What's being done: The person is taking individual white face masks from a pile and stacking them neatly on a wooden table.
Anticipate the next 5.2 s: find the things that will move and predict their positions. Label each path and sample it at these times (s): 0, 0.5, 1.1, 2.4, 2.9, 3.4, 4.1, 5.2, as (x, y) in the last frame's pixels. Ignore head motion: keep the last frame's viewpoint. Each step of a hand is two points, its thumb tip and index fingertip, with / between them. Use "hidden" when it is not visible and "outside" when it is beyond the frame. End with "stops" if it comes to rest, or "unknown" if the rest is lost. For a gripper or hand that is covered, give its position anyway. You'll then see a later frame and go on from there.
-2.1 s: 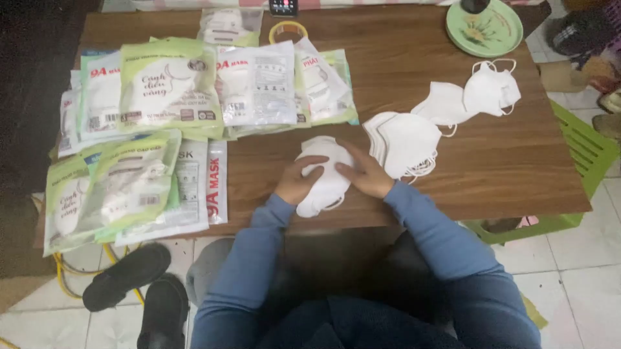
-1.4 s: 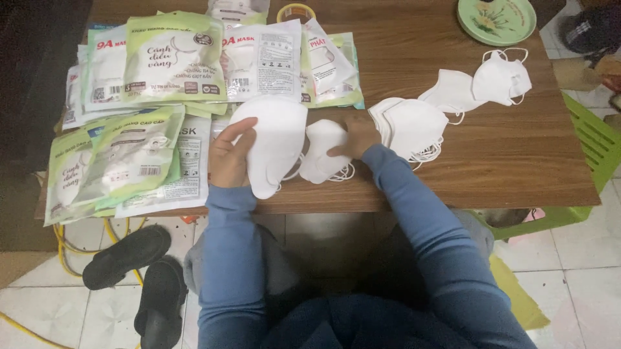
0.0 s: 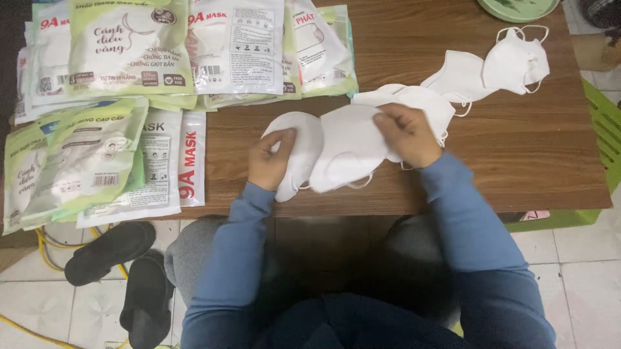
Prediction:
white face mask: (349, 145) (311, 158) (307, 158) hidden hidden hidden hidden hidden
white face mask: hidden (372, 123) (367, 126) (325, 162) (349, 154) (319, 160) (320, 160) hidden
white face mask: hidden hidden hidden (410, 120) (410, 120) (410, 120) (404, 121) (319, 165)
left hand: (290, 129)/(291, 130) (290, 138)/(295, 139) (286, 136)/(292, 138) (296, 138)/(304, 140) (290, 131)/(297, 134) (296, 139)/(295, 131) (303, 146)/(306, 137) (299, 137)/(300, 140)
right hand: (379, 119)/(369, 115) (374, 109)/(384, 89) (382, 110)/(384, 100) (340, 135)/(341, 126) (368, 117)/(366, 113) (392, 101)/(394, 88) (407, 111)/(429, 90) (405, 102)/(420, 81)

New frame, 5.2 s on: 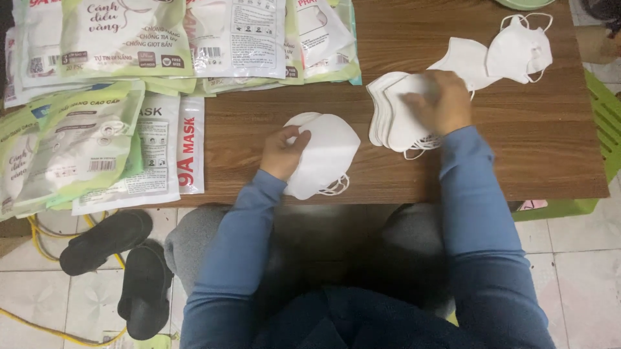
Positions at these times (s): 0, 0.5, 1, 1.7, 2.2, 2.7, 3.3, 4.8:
white face mask: (324, 154) (321, 149) (319, 140) hidden hidden hidden hidden hidden
white face mask: (409, 111) (408, 109) (392, 117) (330, 143) (327, 143) (327, 143) (319, 139) hidden
white face mask: hidden hidden hidden (418, 108) (418, 108) (410, 113) (397, 108) (330, 148)
left hand: (301, 129)/(302, 132) (301, 127)/(297, 127) (296, 125)/(301, 123) (305, 124)/(307, 123) (299, 124)/(304, 123) (300, 124)/(305, 123) (293, 121)/(297, 121) (309, 128)/(314, 128)
right hand: (408, 96)/(424, 74) (411, 107)/(438, 77) (417, 93)/(423, 81) (372, 105)/(373, 97) (410, 105)/(436, 77) (426, 95)/(432, 91) (427, 88)/(432, 74) (357, 118)/(357, 111)

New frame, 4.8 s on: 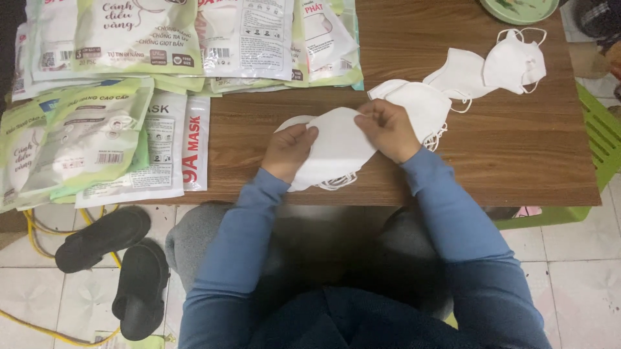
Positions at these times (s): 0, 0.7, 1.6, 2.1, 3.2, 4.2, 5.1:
white face mask: (336, 145) (326, 145) (310, 147) hidden hidden hidden hidden
white face mask: (421, 109) (421, 109) (369, 120) (323, 144) (318, 138) hidden hidden
white face mask: hidden hidden hidden (398, 116) (412, 110) (330, 140) (323, 136)
left hand: (311, 128)/(315, 129) (307, 135)/(313, 127) (312, 122)/(308, 123) (304, 123)/(305, 126) (295, 117)/(297, 115) (307, 123)/(310, 124) (298, 118)/(303, 120)
right hand: (358, 120)/(358, 113) (412, 93)/(416, 77) (394, 100)/(397, 93) (399, 94)/(405, 85) (434, 84)/(444, 84) (358, 115)/(359, 109) (419, 91)/(429, 83)

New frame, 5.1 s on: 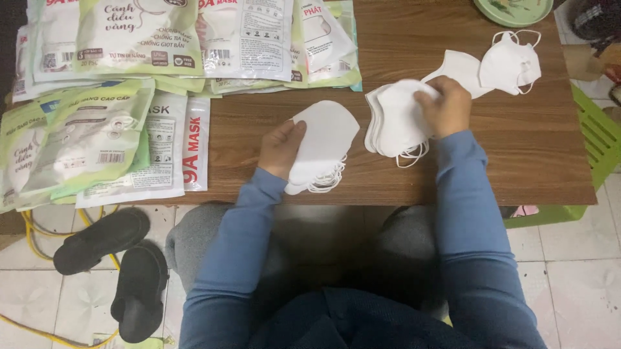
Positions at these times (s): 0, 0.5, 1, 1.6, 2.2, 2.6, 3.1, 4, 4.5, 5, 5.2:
white face mask: (406, 113) (335, 140) (328, 142) (323, 144) (323, 145) (320, 144) hidden hidden hidden hidden hidden
white face mask: hidden (407, 117) (407, 117) (407, 117) (400, 122) (396, 100) (336, 151) (324, 150) (324, 151) (321, 149) hidden
white face mask: hidden hidden hidden hidden hidden hidden (404, 120) (404, 120) (404, 120) (383, 134) (337, 154)
left hand: (298, 121)/(303, 123) (308, 124)/(301, 128) (304, 124)/(305, 126) (303, 124)/(306, 127) (304, 127)/(308, 128) (300, 124)/(303, 126) (315, 133)/(319, 134) (303, 135)/(312, 127) (302, 136)/(314, 132) (311, 131)/(312, 129) (320, 128)/(317, 129)
right hand: (418, 94)/(427, 87) (358, 116)/(359, 114) (401, 107)/(416, 87) (403, 118)/(428, 90) (402, 122)/(423, 103) (413, 93)/(423, 81) (345, 138)/(350, 127) (402, 119)/(423, 92) (404, 120)/(421, 102) (397, 102)/(401, 91) (354, 126)/(357, 116)

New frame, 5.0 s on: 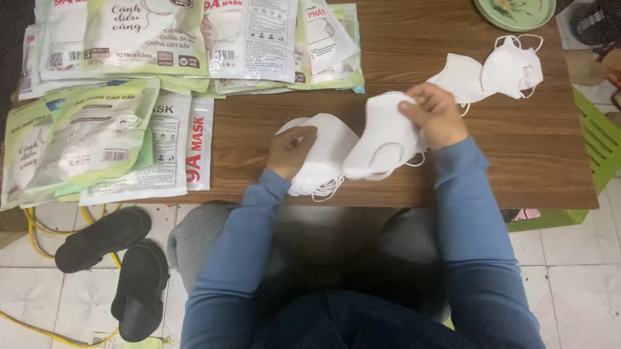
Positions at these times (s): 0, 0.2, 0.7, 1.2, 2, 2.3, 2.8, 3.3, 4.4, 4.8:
white face mask: (384, 136) (339, 155) (325, 157) (323, 152) hidden hidden hidden hidden hidden hidden
white face mask: hidden (408, 121) (408, 121) (404, 123) (340, 152) (332, 143) (331, 150) (325, 148) hidden hidden
white face mask: hidden hidden hidden hidden (404, 124) (404, 124) (404, 124) (396, 115) (329, 141) (295, 159)
left hand: (313, 133)/(314, 131) (322, 130)/(319, 132) (309, 133)/(303, 133) (301, 120)/(297, 120) (315, 132)/(319, 133) (299, 125)/(307, 125) (306, 129)/(312, 130) (301, 126)/(304, 127) (293, 121)/(299, 119) (301, 125)/(292, 115)
right hand: (399, 105)/(403, 94) (356, 129)/(359, 118) (402, 124)/(423, 100) (414, 100)/(423, 91) (348, 129)/(349, 128) (389, 106)/(395, 100) (394, 125)/(415, 101) (415, 98)/(423, 90) (398, 118)/(412, 97) (395, 126)/(414, 103)

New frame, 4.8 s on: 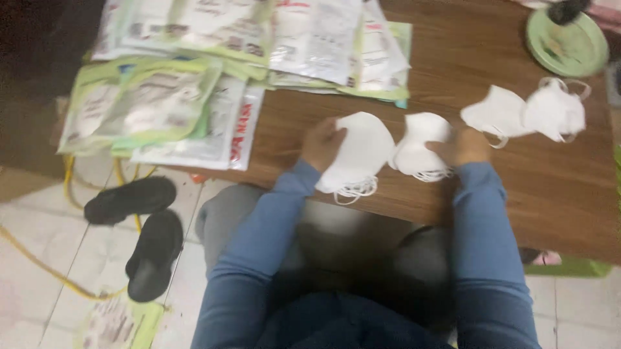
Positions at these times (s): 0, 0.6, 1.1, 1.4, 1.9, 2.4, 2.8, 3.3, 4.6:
white face mask: (357, 148) (360, 150) (357, 132) (358, 115) hidden hidden hidden hidden hidden
white face mask: (423, 142) (430, 141) (443, 127) (425, 118) (348, 128) (353, 142) (351, 153) hidden hidden
white face mask: hidden hidden hidden hidden (418, 141) (418, 141) (427, 125) (374, 142) (358, 148)
left hand: (343, 127)/(335, 117) (352, 126)/(361, 114) (358, 128)/(365, 120) (348, 118)/(353, 110) (333, 106)/(332, 105) (333, 111)/(332, 113) (344, 125)/(342, 124) (342, 121)/(345, 121) (337, 119)/(344, 123)
right hand: (431, 144)/(453, 126) (435, 143)/(459, 123) (470, 120)/(485, 114) (451, 111)/(461, 103) (422, 118)/(427, 110) (426, 140)/(448, 119) (455, 114)/(462, 107) (401, 128)/(401, 123) (432, 136)/(448, 118)

